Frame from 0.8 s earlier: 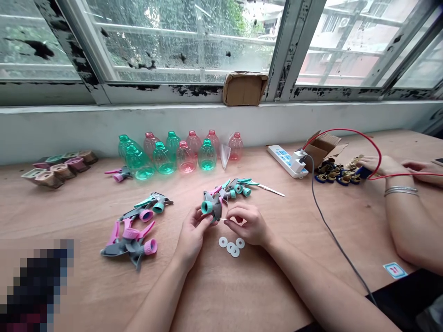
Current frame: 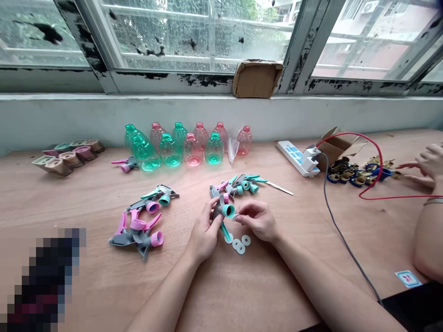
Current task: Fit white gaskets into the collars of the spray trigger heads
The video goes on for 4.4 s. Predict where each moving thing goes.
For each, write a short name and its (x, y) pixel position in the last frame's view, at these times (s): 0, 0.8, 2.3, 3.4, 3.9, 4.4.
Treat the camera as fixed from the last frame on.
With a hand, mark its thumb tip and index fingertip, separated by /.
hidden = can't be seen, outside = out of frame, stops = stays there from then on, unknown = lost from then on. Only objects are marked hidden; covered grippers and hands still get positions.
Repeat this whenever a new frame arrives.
gray and teal spray trigger head: (222, 210) (221, 211) (221, 212) (221, 211) (207, 199) (199, 194)
left hand: (224, 214)/(224, 198) (224, 215)/(224, 199) (226, 216)/(224, 199) (227, 213)/(223, 197) (211, 203)/(205, 189) (210, 210)/(214, 194)
right hand: (234, 217)/(236, 215) (234, 213)/(233, 213) (234, 211)/(232, 210) (233, 208)/(231, 207) (230, 218)/(227, 214) (232, 249)/(224, 236)

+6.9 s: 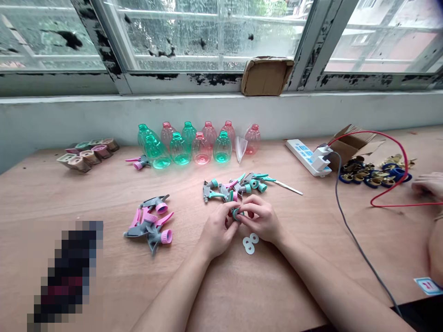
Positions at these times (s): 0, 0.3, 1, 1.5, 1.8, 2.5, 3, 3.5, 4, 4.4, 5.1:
gray and teal spray trigger head: (233, 214) (234, 215) (234, 218) (232, 214) (231, 215) (232, 216) (198, 187) (196, 194) (196, 203) stops
gray and pink spray trigger head: (154, 203) (154, 203) (154, 203) (154, 203) (154, 203) (154, 203) (154, 203) (154, 203) (154, 203) (161, 209) (196, 214)
white ring gasket: (247, 243) (247, 243) (247, 243) (247, 243) (247, 243) (247, 243) (247, 243) (244, 242) (242, 231) (242, 229) (238, 220)
left hand: (236, 222)/(241, 208) (236, 223)/(242, 208) (236, 225)/(243, 209) (235, 224)/(242, 208) (235, 224)/(241, 206) (235, 223)/(241, 205) (209, 205)/(216, 191) (215, 207)/(212, 192) (190, 201)/(186, 200) (190, 204)/(191, 200) (184, 199)/(187, 192)
right hand: (238, 216)/(237, 213) (242, 216)/(236, 215) (245, 219)/(239, 219) (241, 217)/(237, 216) (240, 217)/(236, 216) (241, 217)/(237, 214) (250, 245)/(244, 238) (252, 251)/(243, 241) (244, 233)/(241, 235) (241, 230)/(241, 232) (240, 219)/(236, 225)

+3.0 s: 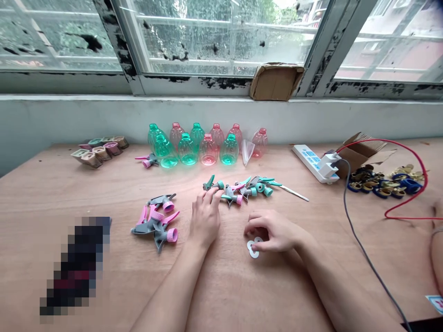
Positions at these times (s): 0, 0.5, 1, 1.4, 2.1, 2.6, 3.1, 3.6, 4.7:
gray and teal spray trigger head: (210, 186) (207, 192) (200, 208) stops
gray and pink spray trigger head: (161, 202) (161, 202) (161, 202) (168, 207) (205, 214) (238, 221) (240, 218) (240, 218) (240, 222)
white ring gasket: (251, 245) (248, 244) (247, 233) (246, 231) (243, 222) (252, 213) (251, 218) (249, 218) (239, 224)
left hand: (215, 205)/(222, 192) (221, 208)/(218, 193) (197, 201)/(192, 200) (196, 204)/(197, 200) (191, 198)/(194, 192) (231, 223)/(242, 202) (237, 220)/(244, 209) (239, 222)/(245, 213) (240, 224)/(247, 216)
right hand: (254, 247)/(249, 240) (256, 254)/(247, 243) (249, 236)/(246, 237) (246, 232)/(245, 234) (245, 221)/(241, 227) (254, 214)/(246, 215) (252, 221)/(245, 219) (250, 217)/(248, 215) (245, 222)/(240, 221)

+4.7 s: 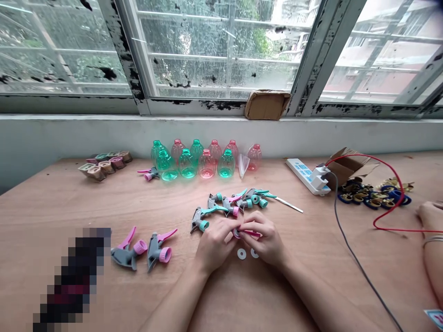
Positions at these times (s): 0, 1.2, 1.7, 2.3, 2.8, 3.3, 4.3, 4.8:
gray and pink spray trigger head: (237, 231) (238, 231) (235, 228) (214, 203) (204, 204) stops
gray and pink spray trigger head: (156, 252) (156, 252) (156, 252) (156, 252) (156, 252) (170, 243) (237, 234) (233, 237)
white ring gasket: (242, 254) (242, 254) (242, 254) (242, 254) (241, 254) (243, 250) (245, 243) (235, 240)
left hand: (238, 233)/(244, 225) (238, 232)/(247, 227) (234, 228)/(240, 223) (218, 216)/(221, 202) (203, 209)/(197, 200) (176, 229)/(178, 227) (230, 220)/(231, 218) (232, 222)/(234, 219)
right hand: (242, 231)/(236, 230) (241, 230)/(237, 231) (243, 228)/(239, 224) (239, 236)/(235, 232) (239, 250)/(237, 251) (250, 257)/(243, 254) (244, 245)/(244, 246) (237, 243)/(233, 242)

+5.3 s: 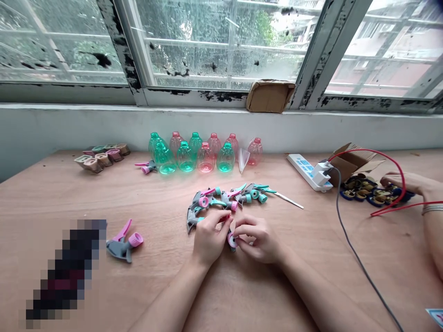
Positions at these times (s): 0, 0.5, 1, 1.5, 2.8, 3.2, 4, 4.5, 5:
gray and pink spray trigger head: (230, 235) (230, 237) (230, 236) (231, 237) (232, 237) (232, 237) (242, 204) (240, 198) (236, 195)
gray and pink spray trigger head: (121, 248) (121, 248) (121, 248) (121, 248) (121, 248) (121, 248) (121, 248) (121, 248) (160, 240)
left hand: (231, 219)/(233, 216) (231, 220)/(233, 215) (232, 219)/(234, 215) (232, 219)/(234, 214) (232, 218)/(234, 214) (232, 217)/(234, 216) (229, 217)/(229, 207) (236, 221)/(237, 218) (164, 215)/(151, 210)
right hand: (239, 240)/(231, 240) (236, 239)/(231, 239) (237, 237)/(239, 238) (238, 237)/(236, 238) (236, 238)/(233, 241) (236, 239)/(233, 241) (248, 216)/(249, 206) (244, 203)/(248, 192) (259, 253)/(253, 245)

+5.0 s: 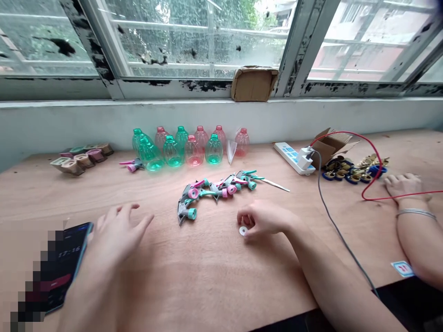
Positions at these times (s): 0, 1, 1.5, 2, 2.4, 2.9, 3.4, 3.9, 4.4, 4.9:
gray and pink spray trigger head: (149, 235) (226, 212) (229, 221) (228, 222) (227, 221) (226, 220) (225, 222) (223, 222) stops
white ring gasket: (243, 231) (238, 219) (239, 213) (237, 211) (235, 209) (236, 207) (234, 208) (232, 210) (230, 211) (230, 219)
left hand: (153, 212)/(139, 207) (226, 214)/(230, 214) (228, 229)/(237, 228) (227, 227)/(235, 222) (226, 226)/(233, 223) (225, 226)/(233, 221) (224, 226)/(231, 223) (222, 226)/(232, 220) (224, 227)/(231, 213) (226, 226)/(231, 213)
right hand: (248, 237)/(243, 230) (238, 226)/(232, 224) (237, 220)/(230, 219) (237, 217)/(228, 216) (234, 212)/(226, 210) (236, 211)/(228, 209) (232, 208)/(228, 205) (229, 211)/(232, 211) (228, 216)/(232, 213) (224, 227)/(229, 219)

